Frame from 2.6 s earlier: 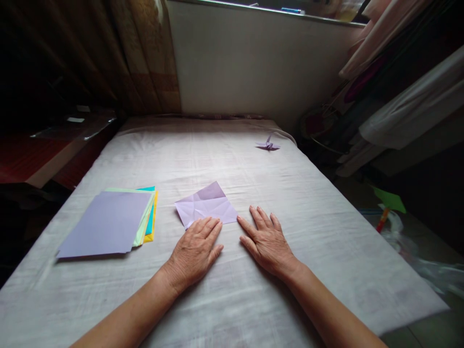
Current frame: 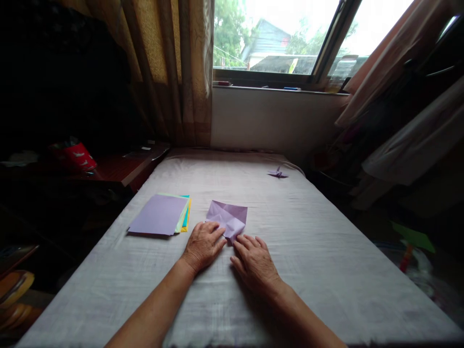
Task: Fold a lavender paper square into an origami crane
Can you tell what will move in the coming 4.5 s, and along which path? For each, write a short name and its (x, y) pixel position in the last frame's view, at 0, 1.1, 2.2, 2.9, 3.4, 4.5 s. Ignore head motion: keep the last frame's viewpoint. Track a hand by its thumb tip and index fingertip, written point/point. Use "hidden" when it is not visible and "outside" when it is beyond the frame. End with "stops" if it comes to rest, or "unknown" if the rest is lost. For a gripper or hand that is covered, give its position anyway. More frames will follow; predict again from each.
creased lavender origami paper: (227, 218) (231, 228) (230, 227) stops
left hand: (224, 240)/(226, 231) (221, 230)/(223, 216) (209, 239)/(213, 239) (212, 240)/(214, 239) (214, 244)/(223, 237) (217, 244)/(225, 238)
right hand: (234, 256)/(232, 243) (247, 237)/(245, 238) (242, 226)/(242, 231) (239, 224)/(241, 229) (240, 225)/(241, 228) (233, 231)/(239, 223)

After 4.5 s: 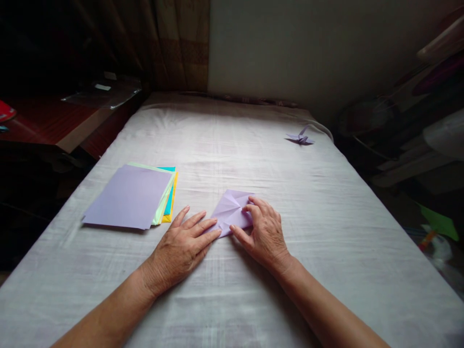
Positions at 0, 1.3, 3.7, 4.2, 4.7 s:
left hand: (210, 242)/(223, 233) (212, 243)/(222, 234) (198, 235)/(200, 238) (198, 234)/(200, 238) (197, 231)/(201, 229)
right hand: (234, 223)/(242, 211) (249, 228)/(246, 204) unknown

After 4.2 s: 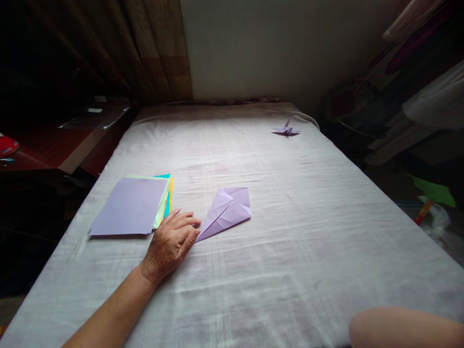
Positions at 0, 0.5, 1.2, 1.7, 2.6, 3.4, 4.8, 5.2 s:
creased lavender origami paper: (228, 210) (228, 210) (221, 218) (214, 216) (219, 212) (220, 208) (215, 203) (215, 204)
left hand: (197, 231)/(200, 236) (196, 229)/(200, 227) (218, 215)/(228, 200) (200, 219)/(208, 213) (209, 225)/(214, 210) (211, 237)/(225, 225) (228, 242)/(234, 226) (227, 242)/(232, 225)

